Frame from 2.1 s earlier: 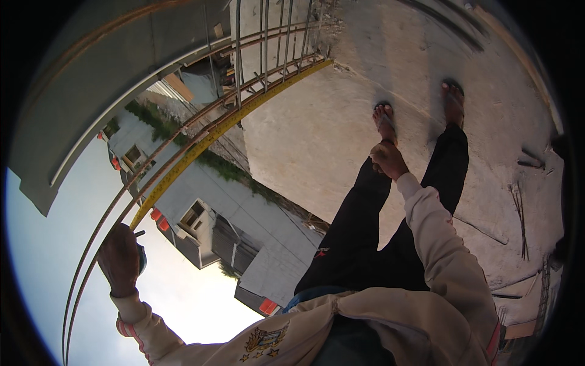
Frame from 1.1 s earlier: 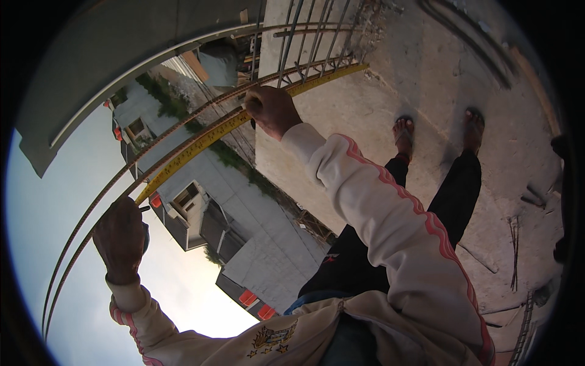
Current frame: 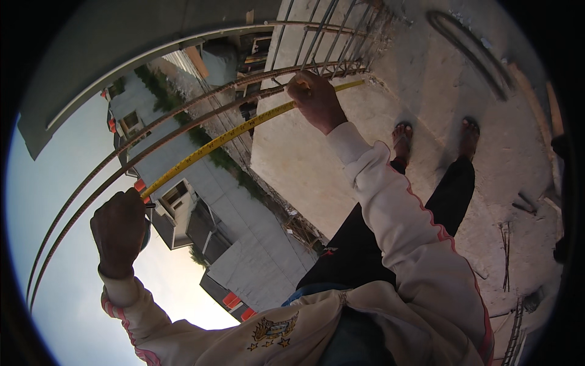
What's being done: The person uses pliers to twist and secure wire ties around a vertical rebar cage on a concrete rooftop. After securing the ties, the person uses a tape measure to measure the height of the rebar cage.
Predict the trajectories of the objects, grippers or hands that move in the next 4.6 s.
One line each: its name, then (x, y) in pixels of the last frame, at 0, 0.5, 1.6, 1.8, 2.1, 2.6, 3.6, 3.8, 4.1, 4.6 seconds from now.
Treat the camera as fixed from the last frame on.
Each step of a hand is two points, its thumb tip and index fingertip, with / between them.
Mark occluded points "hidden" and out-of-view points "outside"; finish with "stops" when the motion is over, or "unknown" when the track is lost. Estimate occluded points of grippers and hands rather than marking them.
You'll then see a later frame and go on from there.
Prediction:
yellow tape measure with blue case: (145, 231) (188, 251) (351, 258) (362, 161) (367, 97) (374, 101) (371, 115) (371, 113) (349, 97) (359, 112)
left hand: (138, 206)/(135, 208) (197, 228)/(199, 229) (429, 167)/(429, 153) (416, 107)/(415, 97) (397, 75)/(396, 69) (376, 64)/(374, 62) (282, 80)/(280, 82) (281, 77)/(278, 79) (276, 77)/(269, 84) (256, 82)/(242, 92)
right hand: (290, 88)/(291, 92) (376, 142)/(372, 144) unknown

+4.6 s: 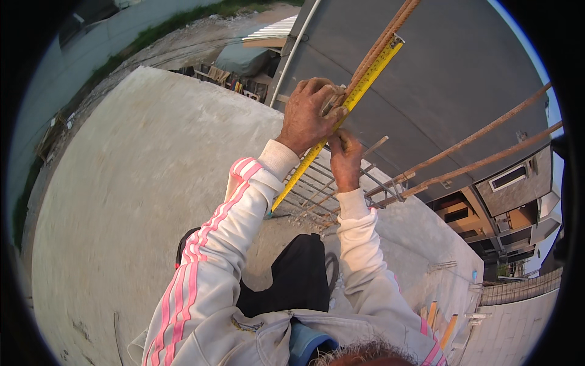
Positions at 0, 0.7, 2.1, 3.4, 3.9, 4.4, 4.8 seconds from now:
yellow tape measure with blue case: (275, 206) (277, 196) (295, 172) (309, 155) (303, 160) (300, 164) (294, 175)
small white chalk piece: hidden hidden (414, 60) hidden (400, 27) (402, 37) (404, 34)
left hand: (344, 110)/(340, 93) (352, 103)/(344, 102) (354, 102)/(346, 104) (356, 102)/(349, 103) (354, 104)/(348, 105) stops
right hand: (330, 134)/(328, 133) (349, 196)/(341, 189) (415, 63)/(415, 55) (365, 63)/(368, 60) (404, 27)/(406, 20) (409, 42)/(413, 35) (410, 40)/(415, 36)

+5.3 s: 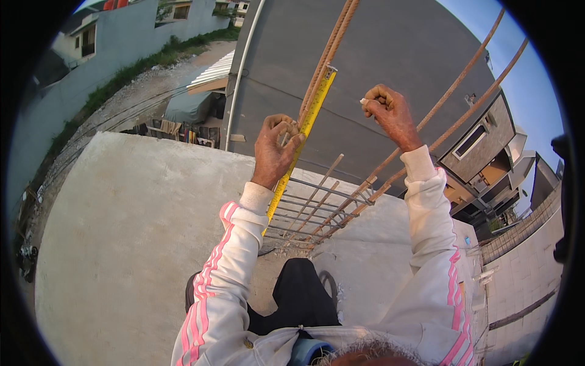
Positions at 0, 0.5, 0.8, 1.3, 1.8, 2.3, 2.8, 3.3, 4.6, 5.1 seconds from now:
yellow tape measure with blue case: (271, 210) (270, 248) (280, 246) (268, 247) (339, 53) (341, 53) (338, 54) (339, 53) (366, 39) (257, 245)
small white chalk piece: (364, 102) hidden hidden hidden hidden hidden (354, 13) hidden hidden hidden
left hand: (300, 134)/(295, 135) (339, 103)/(327, 104) (329, 73)/(318, 74) (326, 78)/(318, 70) (323, 78)/(318, 78) (324, 74)/(319, 74) (322, 74)/(318, 76) (324, 73)/(320, 77) (344, 67)/(336, 67) (386, 65)/(369, 59)
right hand: (367, 101)/(365, 103) (347, 103)/(341, 99) (344, 62)/(342, 65) (330, 72)/(330, 77) (330, 80)/(329, 83) (338, 82)/(334, 84) (358, 10)/(358, 5) (355, 18)/(348, 10) (370, 68)/(364, 66) (404, 26)/(399, 26)

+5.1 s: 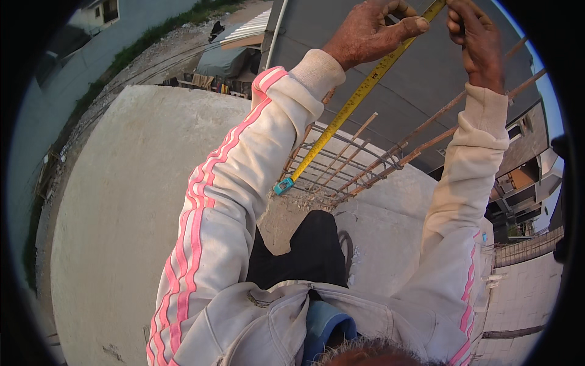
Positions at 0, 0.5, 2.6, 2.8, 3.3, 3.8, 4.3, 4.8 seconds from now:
yellow tape measure with blue case: (283, 187) (305, 193) (293, 184) (334, 136) (372, 54) (397, 47) (411, 49) (408, 48)
left hand: (424, 30)/(408, 23) (390, 66)/(380, 66) (306, 163)/(305, 166) (343, 105)/(343, 112) (372, 19)/(366, 24) (386, 7)/(373, 5) (391, 15)/(373, 10) (385, 16)/(375, 19)

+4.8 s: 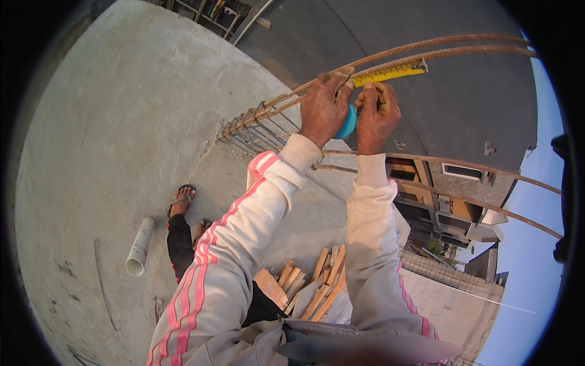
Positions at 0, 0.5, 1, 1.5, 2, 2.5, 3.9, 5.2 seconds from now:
yellow tape measure with blue case: (346, 122) (344, 120) (340, 120) (340, 120) (338, 121) (339, 121) (387, 114) (376, 110)
small white chalk piece: hidden hidden (418, 93) (421, 61) (430, 97) (410, 72) (463, 58) (478, 97)
left hand: (349, 86)/(345, 78) (349, 87)/(344, 82) (346, 86)/(341, 83) (346, 86)/(342, 83) (344, 86)/(339, 85) (342, 89)/(339, 84) (395, 70)/(378, 65) (387, 68)/(373, 64)
right hand: (368, 85)/(366, 84) (367, 88)/(365, 86) (419, 95)/(421, 84) (422, 65)/(427, 63) (431, 98)/(431, 96) (412, 76)/(412, 71) (467, 63)/(465, 58) (480, 99)/(479, 100)

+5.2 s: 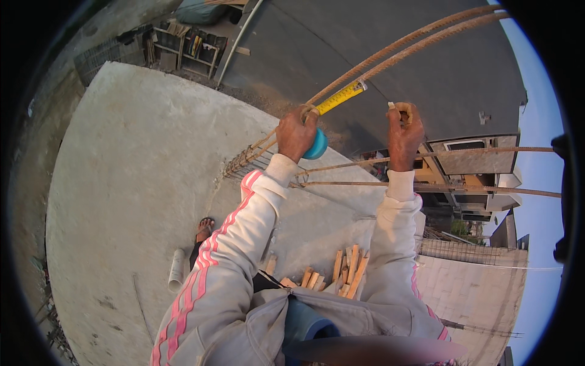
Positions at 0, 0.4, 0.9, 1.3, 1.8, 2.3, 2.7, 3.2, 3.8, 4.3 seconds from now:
yellow tape measure with blue case: (316, 144) (309, 143) (349, 135) (351, 129) (347, 128) (342, 128) (342, 126) (336, 128) (372, 120) (383, 113)
small white chalk piece: (391, 105) (344, 103) (405, 79) (403, 70) (397, 69) (421, 60) (407, 55) (407, 92) (433, 60) (439, 53)
left hand: (315, 112)/(309, 108) (311, 112)/(303, 108) (350, 99)/(337, 84) (350, 92)/(341, 86) (346, 92)/(338, 87) (345, 91)/(336, 87) (344, 92)/(336, 87) (341, 92)/(333, 89) (376, 79)/(359, 63) (385, 72)/(375, 63)
right hand: (393, 106)/(393, 107) (350, 105)/(352, 97) (403, 82)/(402, 79) (402, 71)/(401, 68) (397, 70)/(395, 68) (426, 66)/(424, 56) (409, 58)/(413, 54) (409, 92)/(406, 88) (433, 63)/(431, 60) (441, 55)/(440, 50)

